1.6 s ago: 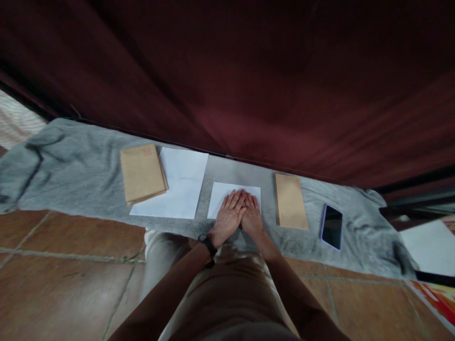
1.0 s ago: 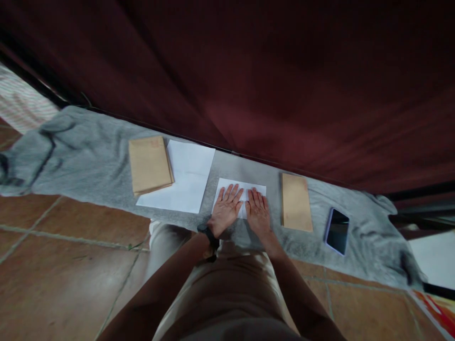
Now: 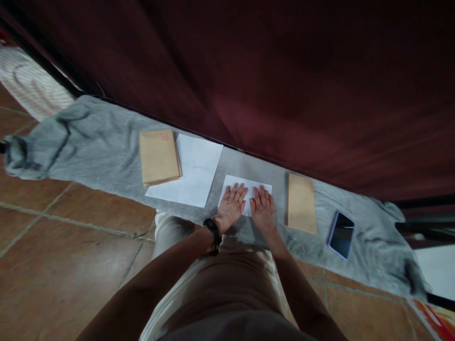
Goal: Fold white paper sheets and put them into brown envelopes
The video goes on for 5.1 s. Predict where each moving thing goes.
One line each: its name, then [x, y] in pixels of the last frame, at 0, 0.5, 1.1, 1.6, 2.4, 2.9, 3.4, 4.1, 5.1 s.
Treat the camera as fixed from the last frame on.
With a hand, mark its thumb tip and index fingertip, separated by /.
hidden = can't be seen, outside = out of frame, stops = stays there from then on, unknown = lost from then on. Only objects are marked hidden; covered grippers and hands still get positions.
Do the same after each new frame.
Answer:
left hand: [243, 203]/[249, 190] [243, 202]/[245, 189] [250, 196]/[250, 183] [239, 195]/[234, 180] [235, 196]/[229, 181] [225, 193]/[223, 184] [225, 204]/[220, 205] [225, 207]/[218, 205] [256, 193]/[260, 185]
right hand: [253, 202]/[255, 189] [259, 206]/[265, 193] [260, 207]/[266, 194] [260, 207]/[266, 194] [254, 209]/[259, 196] [256, 211]/[260, 197] [255, 212]/[256, 197] [259, 226]/[245, 213] [252, 230]/[244, 215]

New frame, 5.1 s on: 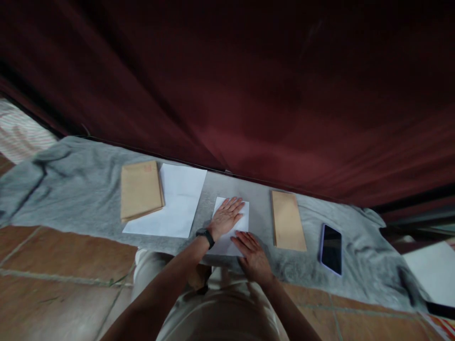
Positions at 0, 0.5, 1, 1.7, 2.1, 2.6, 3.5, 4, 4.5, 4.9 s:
left hand: [242, 216]/[246, 206] [221, 237]/[227, 227] [212, 248]/[222, 241] [204, 247]/[217, 242] [207, 243]/[217, 241] [207, 247]/[217, 244] [210, 241]/[215, 238] [211, 242]/[216, 239] [212, 246]/[217, 245] [215, 236]/[216, 233]
right hand: [242, 258]/[231, 241] [247, 255]/[233, 241] [248, 252]/[236, 243] [249, 253]/[238, 244] [249, 252]/[238, 244] [247, 253]/[238, 246] [247, 247]/[240, 242] [249, 245]/[241, 241] [247, 251]/[238, 244] [248, 242]/[243, 237]

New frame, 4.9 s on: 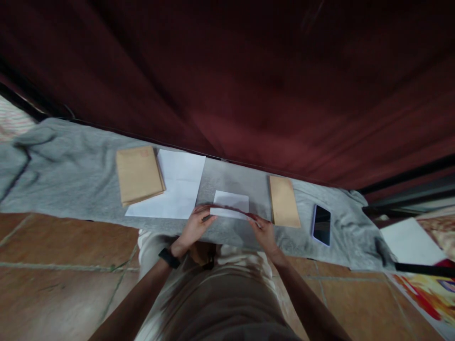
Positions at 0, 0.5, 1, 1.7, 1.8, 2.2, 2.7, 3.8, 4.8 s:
folded white paper sheet: [230, 206] [238, 199] [229, 205] stops
left hand: [217, 216]/[218, 214] [222, 193]/[220, 198] [217, 197]/[216, 194] [216, 198]/[214, 193] [216, 198]/[214, 192] [222, 201]/[223, 193] [236, 207]/[234, 193] [226, 208]/[221, 194] [235, 204]/[234, 191]
right hand: [249, 219]/[243, 216] [259, 181]/[256, 183] [224, 211]/[223, 200] [233, 199]/[236, 188] [232, 209]/[234, 195] [238, 220]/[241, 205] [240, 220]/[240, 206] [236, 194]/[238, 183] [247, 204]/[247, 193]

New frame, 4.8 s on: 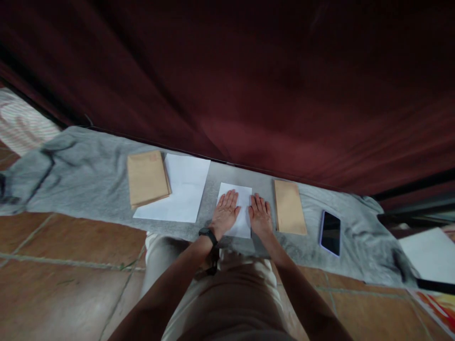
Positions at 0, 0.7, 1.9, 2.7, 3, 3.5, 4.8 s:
folded white paper sheet: [234, 209] [234, 209] [238, 194] [232, 222] [232, 215] [231, 212] [230, 210]
left hand: [239, 208]/[238, 195] [246, 225]/[249, 211] [220, 204]/[209, 185] [215, 242]/[226, 239] [219, 231]/[218, 233] [217, 217]/[217, 220] [217, 210]/[214, 211]
right hand: [252, 209]/[252, 197] [252, 210]/[251, 198] [255, 185]/[255, 188] [254, 243]/[243, 238] [250, 230]/[249, 227] [247, 215]/[248, 214] [239, 211]/[239, 201]

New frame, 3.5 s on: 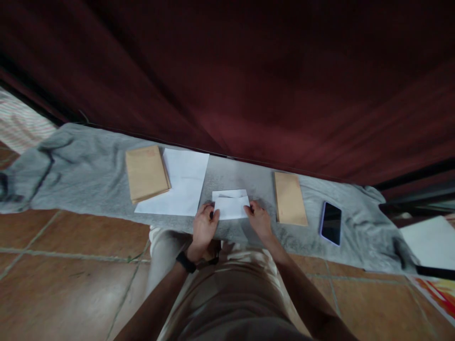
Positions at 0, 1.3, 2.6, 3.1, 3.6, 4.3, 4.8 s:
folded white paper sheet: [230, 205] [230, 203] [228, 203] [229, 204] [229, 203] [240, 191] [235, 200]
left hand: [217, 210]/[217, 213] [216, 203]/[214, 204] [225, 211]/[221, 196] [222, 212]/[217, 198] [218, 204]/[215, 197] [228, 200]/[224, 193] [222, 199]/[224, 184]
right hand: [246, 208]/[248, 207] [238, 203]/[239, 194] [231, 207]/[230, 195] [238, 207]/[241, 194] [237, 207]/[242, 194] [245, 194]/[243, 192] [252, 207]/[248, 196]

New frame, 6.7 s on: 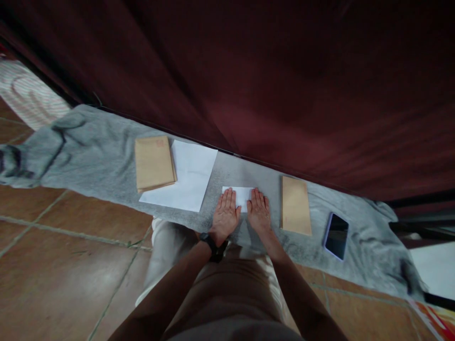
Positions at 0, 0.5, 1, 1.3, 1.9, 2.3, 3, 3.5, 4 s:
left hand: [239, 208]/[235, 192] [233, 209]/[235, 193] [232, 211]/[233, 194] [234, 211]/[239, 196] [244, 218]/[248, 203] [239, 210]/[243, 197] [235, 203]/[234, 189] [227, 203]/[227, 187] [229, 207]/[237, 197]
right hand: [251, 203]/[253, 191] [237, 207]/[236, 194] [248, 209]/[251, 195] [252, 210]/[255, 197] [253, 208]/[253, 195] [244, 205]/[245, 193] [247, 201]/[253, 190] [256, 202]/[260, 192] [255, 203]/[257, 198]

